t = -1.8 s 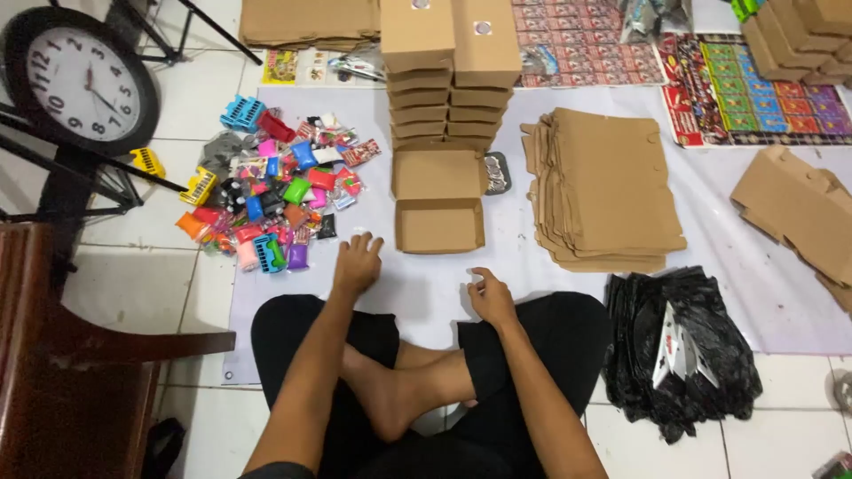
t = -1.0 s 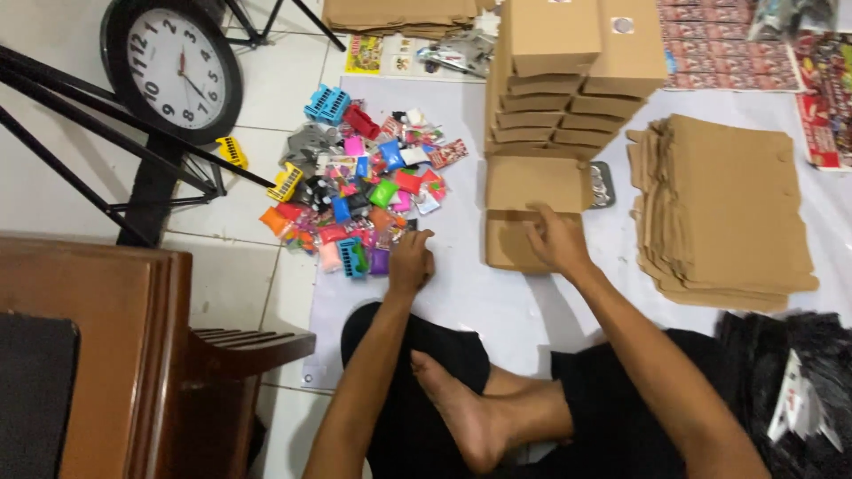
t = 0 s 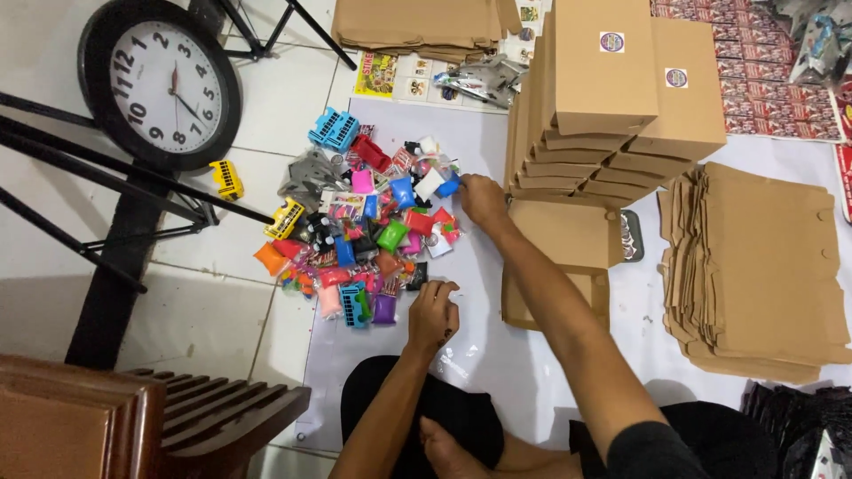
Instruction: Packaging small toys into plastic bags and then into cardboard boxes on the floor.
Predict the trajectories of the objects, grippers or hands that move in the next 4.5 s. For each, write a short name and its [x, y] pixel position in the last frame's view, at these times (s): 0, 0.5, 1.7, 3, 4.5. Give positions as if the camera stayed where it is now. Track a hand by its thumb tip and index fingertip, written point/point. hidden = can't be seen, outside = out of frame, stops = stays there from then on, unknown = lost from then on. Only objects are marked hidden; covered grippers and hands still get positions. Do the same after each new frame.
black and red card packet: [462, 188] [470, 222] [574, 404] [561, 382] [716, 435]
clear packet of colorful toys: hidden hidden hidden [417, 179] [633, 401]
left hand: [446, 299]/[457, 289] [446, 296]/[441, 282] [557, 366]/[559, 348] [418, 198]/[418, 178] [643, 393]/[642, 397]
right hand: [464, 187]/[461, 184] [476, 228]/[474, 240] [548, 388]/[558, 412] [561, 373]/[548, 378] [718, 421]/[686, 432]

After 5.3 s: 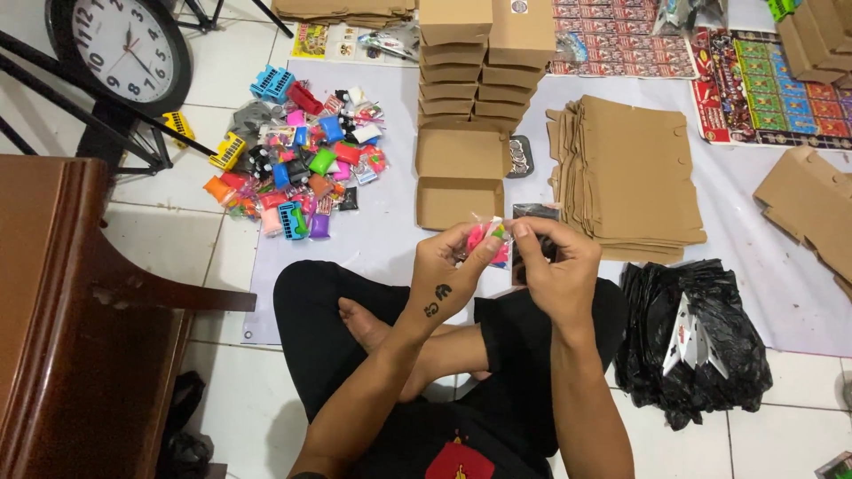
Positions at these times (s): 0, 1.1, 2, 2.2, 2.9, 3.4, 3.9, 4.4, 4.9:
black and red card packet: [532, 234] [535, 248] [528, 250] [522, 256] [530, 256] [538, 247] [508, 273] [487, 283] [511, 273]
clear packet of colorful toys: [489, 242] [486, 254] [481, 251] [475, 253] [496, 260] [505, 249] [512, 240] [508, 228] [506, 234]
left hand: [497, 239]/[499, 237] [503, 254]/[497, 250] [465, 230]/[474, 237] [447, 225]/[466, 215] [506, 217]/[506, 227] [493, 226]/[491, 190] [492, 213]/[495, 226] [489, 202]/[494, 207] [488, 211]/[496, 186]
right hand: [513, 227]/[506, 227] [516, 241]/[510, 243] [497, 270]/[499, 240] [493, 256]/[489, 258] [501, 257]/[496, 267] [520, 242]/[512, 250] [497, 270]/[501, 261] [481, 250]/[481, 280] [518, 247]/[507, 267]

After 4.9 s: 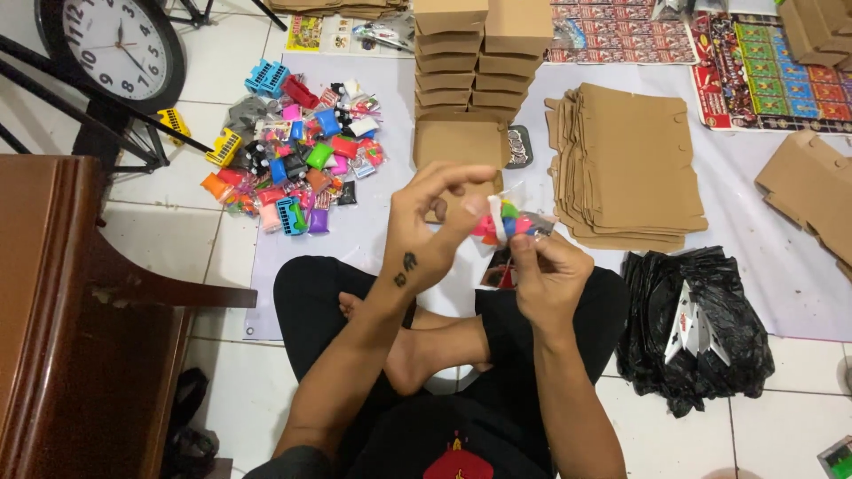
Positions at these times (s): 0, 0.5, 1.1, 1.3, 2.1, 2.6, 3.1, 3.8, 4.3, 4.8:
black and red card packet: [509, 262] [507, 264] [533, 240] [545, 229] [523, 233] [523, 231] [525, 222] [511, 225] stops
clear packet of colorful toys: [503, 222] [513, 230] [498, 219] [446, 208] [442, 243] [482, 252] [500, 259] [507, 247] stops
left hand: [483, 198]/[491, 173] [514, 204]/[524, 206] [512, 227]/[512, 193] [432, 191]/[442, 195] [401, 206]/[456, 181] [463, 235]/[468, 221] [486, 249]/[487, 235] [488, 231]/[492, 218] [496, 230]/[484, 217] [492, 219]/[482, 212]
right hand: [515, 235]/[505, 256] [512, 241]/[495, 257] [529, 226]/[516, 234] [526, 223]/[524, 211] [517, 226]/[548, 175] [499, 235]/[520, 216] [535, 223]/[567, 194] [524, 219]/[514, 201] [539, 227]/[525, 203] [544, 234]/[523, 210]

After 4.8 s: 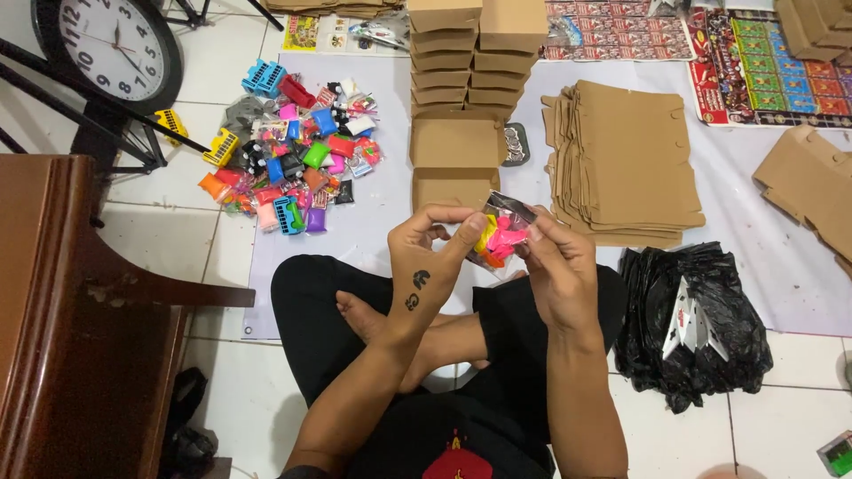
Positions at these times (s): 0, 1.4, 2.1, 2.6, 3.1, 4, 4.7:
left hand: [487, 217]/[477, 211] [471, 217]/[472, 206] [495, 219]/[485, 242] [487, 215]/[492, 224] [487, 215]/[495, 224] [502, 241]/[502, 250] [506, 236]/[505, 206]
right hand: [539, 232]/[518, 208] [520, 220]/[492, 224] [534, 214]/[507, 240] [528, 207]/[514, 223] [531, 213]/[516, 233] [547, 215]/[530, 231] [542, 223]/[526, 241]

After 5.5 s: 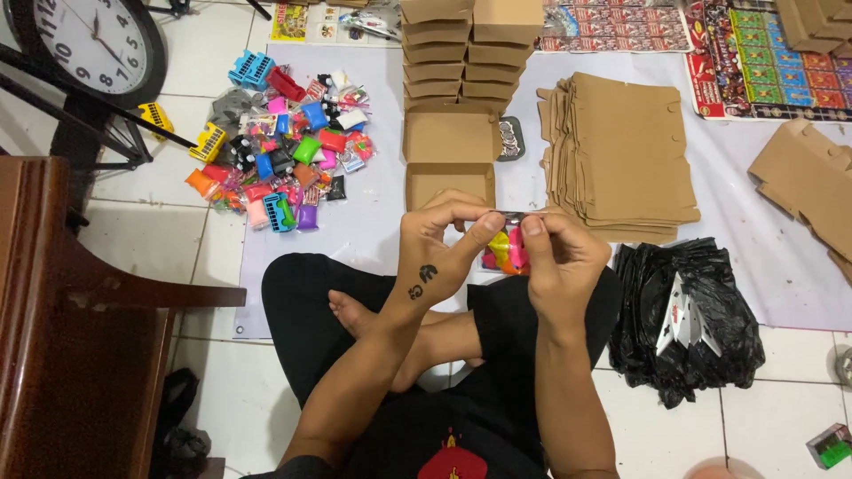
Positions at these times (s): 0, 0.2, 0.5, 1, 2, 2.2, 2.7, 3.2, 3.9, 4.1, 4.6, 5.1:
black and red card packet: [510, 241] [511, 242] [558, 245] [552, 256] [549, 250] [550, 247] [547, 246] [550, 251] [553, 236] [572, 235] [593, 258] [623, 273]
clear packet of colorful toys: [507, 250] [509, 249] [560, 243] [559, 250] [553, 247] [554, 245] [551, 244] [554, 249] [552, 240] [570, 240] [589, 258] [612, 265]
open cardboard box: [450, 162] [450, 162] [450, 162] [450, 162] [450, 162] [453, 157] [454, 169] [452, 154] [456, 142] stops
white toy jet plane: [684, 317] [684, 317] [684, 317] [684, 317] [684, 317] [684, 317] [684, 317] [684, 317] [684, 317] [684, 317] [657, 296] [689, 309]
left hand: [499, 218]/[501, 215] [505, 219]/[507, 216] [474, 218]/[466, 179] [415, 203]/[395, 202] [421, 184]/[399, 176] [423, 161]/[399, 157] [411, 171]/[411, 165] [414, 149]/[395, 134] [558, 230]/[556, 230] [580, 226]/[578, 232] [617, 239]/[608, 255] [634, 255]/[621, 241]
right hand: [528, 220]/[521, 249] [524, 218]/[521, 229] [578, 217]/[575, 221] [576, 239]/[575, 243] [574, 235]/[570, 234] [574, 234]/[569, 233] [571, 233]/[567, 233] [574, 236]/[571, 236] [564, 225]/[563, 223] [665, 243]/[661, 239] [639, 285]/[675, 272] [700, 285]/[708, 273]

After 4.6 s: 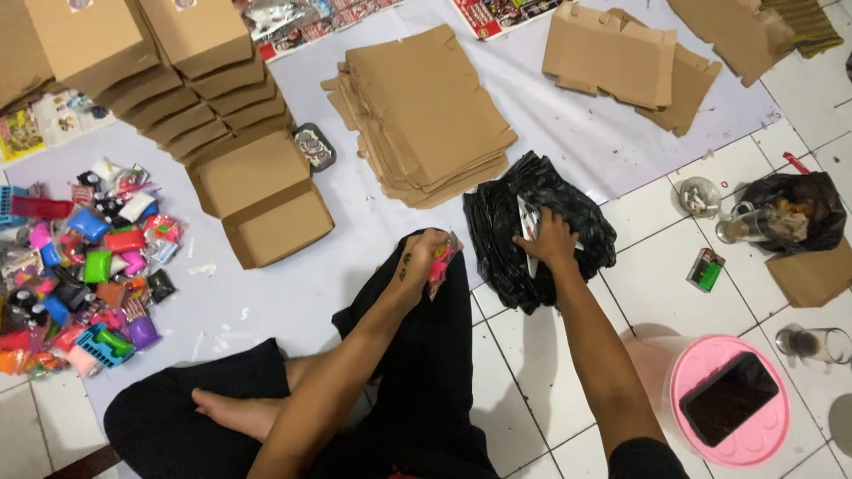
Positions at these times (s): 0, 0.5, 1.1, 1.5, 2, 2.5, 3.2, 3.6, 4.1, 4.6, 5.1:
black and red card packet: [442, 262] [499, 234] [508, 231] [514, 229] [356, 211] [191, 321] [140, 348] [32, 389] hidden hidden hidden
clear packet of colorful toys: [439, 263] [469, 251] [498, 239] [514, 233] [346, 219] [181, 331] [139, 347] [24, 389] hidden hidden hidden
white toy jet plane: [541, 236] [568, 238] [618, 263] [614, 274] [563, 229] [549, 270] stops
black plastic bag: hidden [522, 232] [534, 230] [543, 218] [397, 154] [220, 295] [210, 319] [208, 317] [168, 350] [242, 319] [261, 321]
left hand: [454, 234]/[455, 252] [500, 214]/[485, 204] [499, 218]/[490, 215] [522, 202]/[517, 213] [350, 172]/[346, 189] [164, 265]/[191, 284] [67, 333]/[128, 307] outside [208, 328]/[228, 309] [298, 282]/[289, 273] [285, 292]/[286, 298]
right hand: [516, 239]/[542, 211] [561, 219]/[564, 203] [651, 224]/[623, 211] [634, 240]/[594, 215] [544, 225]/[563, 192] [309, 296]/[328, 214] [232, 293]/[259, 316] [247, 319]/[246, 312] [243, 361]/[231, 355] [203, 467]/[184, 477] [278, 376]/[227, 358]

